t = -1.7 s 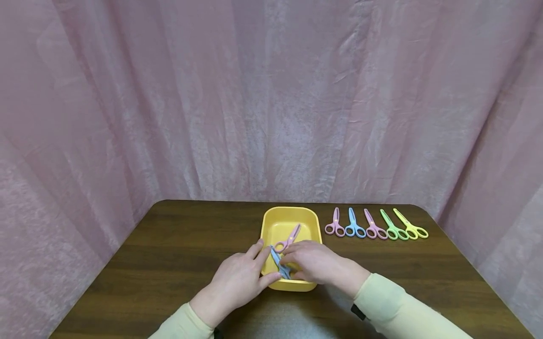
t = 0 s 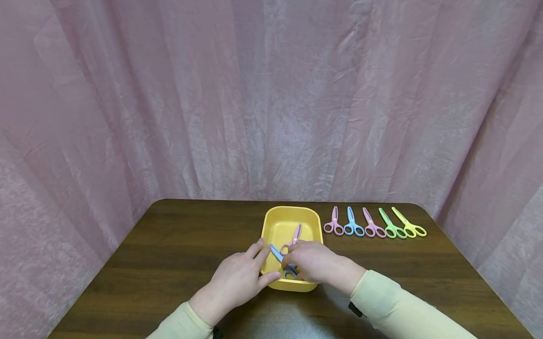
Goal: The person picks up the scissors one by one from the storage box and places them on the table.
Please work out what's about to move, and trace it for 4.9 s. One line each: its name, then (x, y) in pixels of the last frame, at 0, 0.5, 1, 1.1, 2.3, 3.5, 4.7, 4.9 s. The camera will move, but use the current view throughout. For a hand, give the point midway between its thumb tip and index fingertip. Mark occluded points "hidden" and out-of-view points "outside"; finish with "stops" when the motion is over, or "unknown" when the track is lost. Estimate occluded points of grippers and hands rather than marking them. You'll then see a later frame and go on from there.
light blue scissors: (283, 261) (282, 258) (282, 258) (282, 258) (284, 257) (301, 242) (343, 249) (348, 254)
right hand: (291, 274) (291, 274) (291, 273) (291, 272) (292, 272) (302, 259) (340, 271) (345, 275)

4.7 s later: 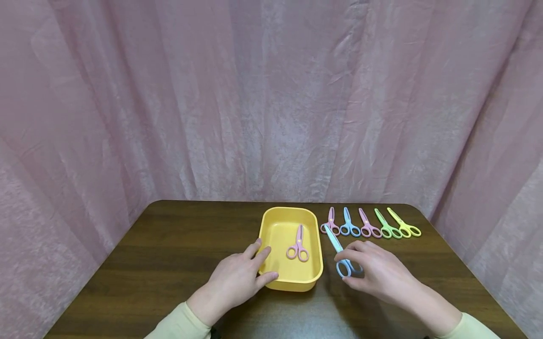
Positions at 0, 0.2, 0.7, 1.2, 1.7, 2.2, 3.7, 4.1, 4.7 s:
light blue scissors: (339, 249) (345, 253) (352, 262) (355, 269) (355, 269) (354, 267) (373, 264) (389, 264) (403, 264)
right hand: (337, 270) (342, 274) (351, 285) (353, 290) (353, 290) (349, 288) (368, 281) (382, 282) (396, 281)

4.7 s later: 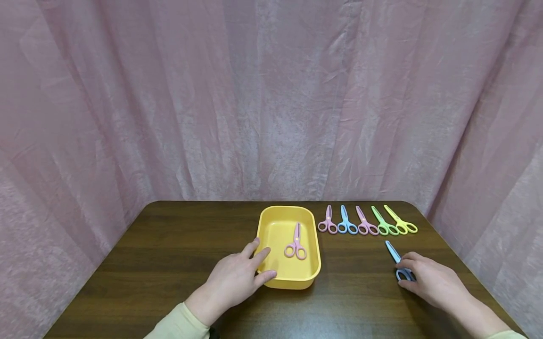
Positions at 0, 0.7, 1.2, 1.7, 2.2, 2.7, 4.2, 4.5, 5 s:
light blue scissors: (398, 259) (419, 260) (425, 259) stops
right hand: (393, 277) (412, 275) (419, 273) (421, 272) (410, 264) (376, 258) (315, 258) (312, 253) (304, 253)

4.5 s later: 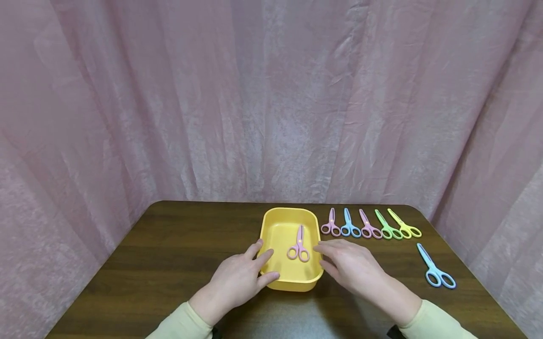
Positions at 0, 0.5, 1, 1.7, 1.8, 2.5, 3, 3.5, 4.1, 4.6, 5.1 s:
right hand: (314, 255) (307, 255) (301, 255) (298, 256) (297, 256) (292, 258) (292, 258) (292, 256) stops

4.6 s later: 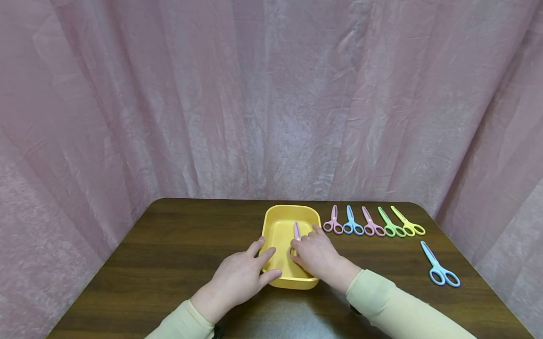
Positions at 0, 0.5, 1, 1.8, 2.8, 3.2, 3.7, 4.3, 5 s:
right hand: (293, 254) (290, 253) (290, 253) (291, 251) (290, 250) (289, 249) (289, 247) (293, 243) (299, 245)

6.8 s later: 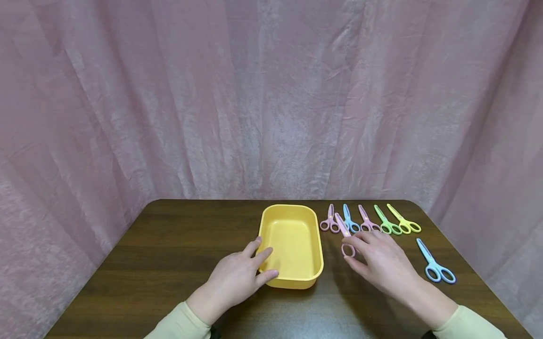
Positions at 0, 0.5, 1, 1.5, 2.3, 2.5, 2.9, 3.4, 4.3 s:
pink scissors: (345, 233) (368, 236) (385, 240) (395, 248) (402, 255) stops
right hand: (342, 251) (362, 254) (378, 256) (388, 263) (395, 272) stops

